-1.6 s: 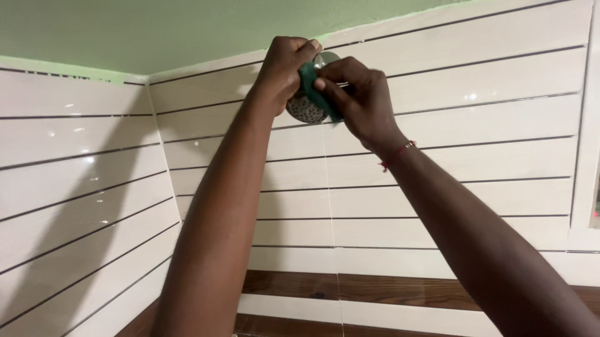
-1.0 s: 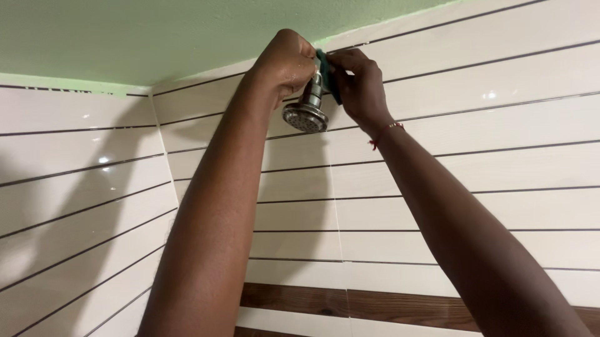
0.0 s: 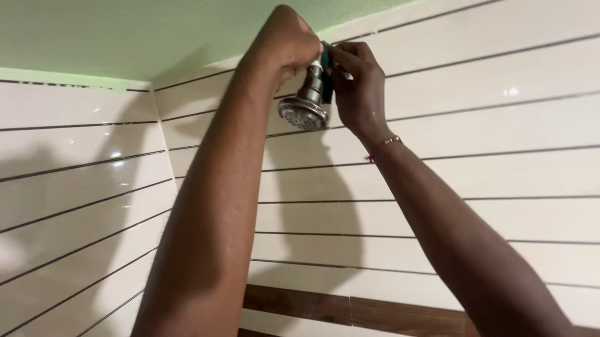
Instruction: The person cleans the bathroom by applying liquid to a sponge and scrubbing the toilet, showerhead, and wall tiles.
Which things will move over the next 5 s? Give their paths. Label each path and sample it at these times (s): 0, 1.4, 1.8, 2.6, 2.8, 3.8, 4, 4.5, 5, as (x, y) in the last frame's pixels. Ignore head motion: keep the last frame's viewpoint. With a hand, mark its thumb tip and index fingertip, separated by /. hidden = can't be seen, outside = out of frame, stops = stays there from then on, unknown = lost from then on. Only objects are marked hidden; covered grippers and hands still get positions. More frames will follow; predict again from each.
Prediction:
green scouring pad: (326, 73) hidden (282, 66) (280, 70) (288, 74) (275, 102) (277, 109) (293, 109) (308, 123)
left hand: (308, 50)/(310, 49) (276, 101)/(282, 101) (294, 110)/(232, 89) (302, 118)/(253, 97) (309, 115)/(256, 91) (299, 112)/(269, 90) (304, 118)/(273, 95) (307, 119)/(275, 90) (277, 119)/(276, 91)
right hand: (334, 70)/(330, 51) (277, 79)/(268, 86) (290, 62)/(276, 73) (284, 75)/(267, 79) (292, 91)/(279, 85) (283, 106)/(278, 92) (281, 108)/(283, 96) (294, 106)/(298, 101) (312, 120)/(318, 122)

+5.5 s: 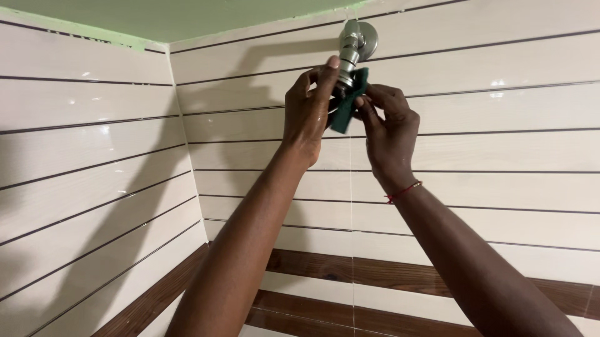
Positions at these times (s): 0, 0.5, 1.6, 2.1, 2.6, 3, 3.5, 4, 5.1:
green scouring pad: (349, 100) (353, 102) (339, 97) (331, 88) (333, 88) (343, 100) (334, 94) (324, 56) (342, 80)
left hand: (335, 66)/(339, 76) (326, 62)/(336, 76) (308, 58)/(331, 71) (309, 55)/(330, 71) (318, 58)/(337, 70) (317, 64)/(331, 82) (310, 67)/(322, 70) (310, 67)/(318, 79) (316, 62)/(336, 85)
right hand: (359, 97)/(359, 88) (356, 89)/(351, 82) (345, 82)/(343, 80) (338, 77)/(342, 77) (339, 76)/(343, 80) (352, 84)/(344, 84) (332, 87)/(333, 73) (326, 62)/(322, 52) (336, 69)/(357, 57)

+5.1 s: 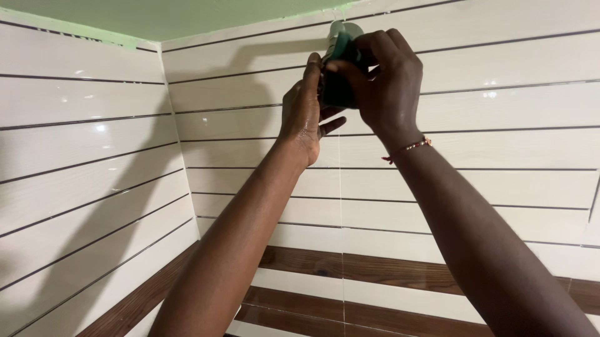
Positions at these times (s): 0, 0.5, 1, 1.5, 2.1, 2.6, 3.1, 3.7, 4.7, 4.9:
green scouring pad: (341, 75) (342, 78) (354, 92) (308, 87) (369, 40) (356, 43) (369, 30) (357, 44) stops
left hand: (315, 56)/(336, 80) (313, 54)/(334, 82) (316, 59)/(333, 84) (299, 63)/(323, 82) (340, 30)/(331, 28) (341, 31)/(339, 33) (301, 69)/(295, 60) (333, 99)/(329, 62) (340, 103)/(342, 71) (346, 100)/(340, 62)
right hand: (336, 64)/(357, 51) (330, 71)/(359, 53) (352, 79)/(361, 71) (330, 99)/(322, 66) (379, 33)/(382, 22) (362, 52)/(356, 30) (378, 20)/(380, 24) (382, 65)/(362, 51) (367, 71)/(359, 41) (365, 75)/(358, 44)

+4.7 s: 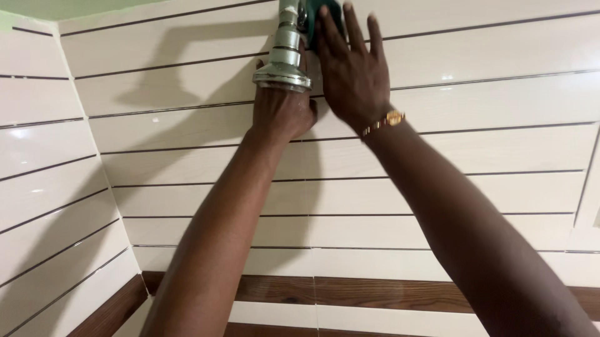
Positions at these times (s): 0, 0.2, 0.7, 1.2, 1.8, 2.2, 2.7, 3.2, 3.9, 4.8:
green scouring pad: (321, 21) (318, 25) (316, 10) (320, 21) (321, 20) (323, 21) (326, 30) (320, 20) (325, 30) (354, 31)
left hand: (302, 102)/(302, 63) (309, 98)/(298, 52) (314, 96)/(301, 58) (306, 109)/(309, 69) (297, 97)/(288, 63) (302, 96)/(304, 66) (297, 89)/(298, 65) (295, 98)/(297, 74) (296, 88)/(298, 56) (304, 105)/(306, 66)
right hand: (330, 62)/(319, 24) (329, 67)/(318, 29) (327, 48)/(320, 11) (313, 71)/(312, 24) (322, 63)/(319, 21) (318, 63)/(322, 18) (322, 81)/(320, 35) (320, 58)/(321, 16) (316, 72)/(315, 31) (339, 82)/(347, 37)

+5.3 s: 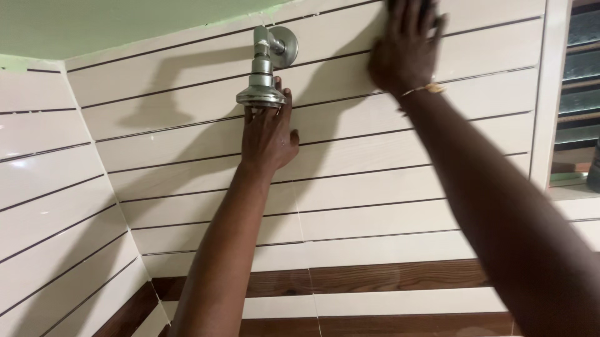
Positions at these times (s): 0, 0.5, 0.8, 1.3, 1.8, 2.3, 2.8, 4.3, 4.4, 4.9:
green scouring pad: (405, 6) outside (286, 77) (336, 68) (320, 166) (369, 150) (398, 28) (329, 33) (382, 6) (417, 82)
left hand: (292, 135)/(284, 90) (280, 157)/(285, 117) (289, 165)/(279, 115) (256, 155)/(228, 118) (293, 224)/(281, 190) (305, 214)/(300, 179) (324, 140)/(329, 80) (320, 129)/(321, 80) (316, 128)/(316, 78) (323, 158)/(324, 90)
right hand: (380, 43)/outside (414, 53)/(441, 2) (304, 119)/(289, 86) (344, 101)/(340, 87) (332, 170)/(331, 164) (373, 161)/(374, 153) (389, 86)/(397, 37) (337, 78)/(327, 42) (380, 57)/(381, 12) (418, 130)/(414, 94)

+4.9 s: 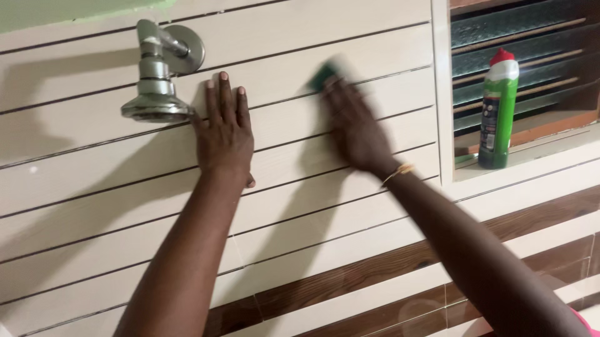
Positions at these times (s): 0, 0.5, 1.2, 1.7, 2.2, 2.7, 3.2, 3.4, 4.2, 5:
green scouring pad: (327, 78) (315, 113) (247, 129) (224, 101) (212, 46) (230, 40) (207, 67) (210, 77) (204, 63) (344, 70)
left hand: (245, 163)/(235, 89) (260, 177)/(204, 98) (241, 195)/(208, 105) (224, 178)/(193, 108) (224, 168)/(194, 118) (229, 203)/(191, 116) (235, 208)/(198, 121) (237, 209)/(199, 123) (236, 213)/(191, 121) (242, 209)/(192, 127)
right hand: (335, 124)/(327, 89) (322, 156)/(316, 124) (265, 161)/(250, 130) (238, 150)/(221, 118) (205, 103)/(202, 55) (233, 87)/(224, 42) (197, 108)/(185, 86) (199, 126)/(198, 107) (214, 76)/(218, 63) (343, 100)/(344, 68)

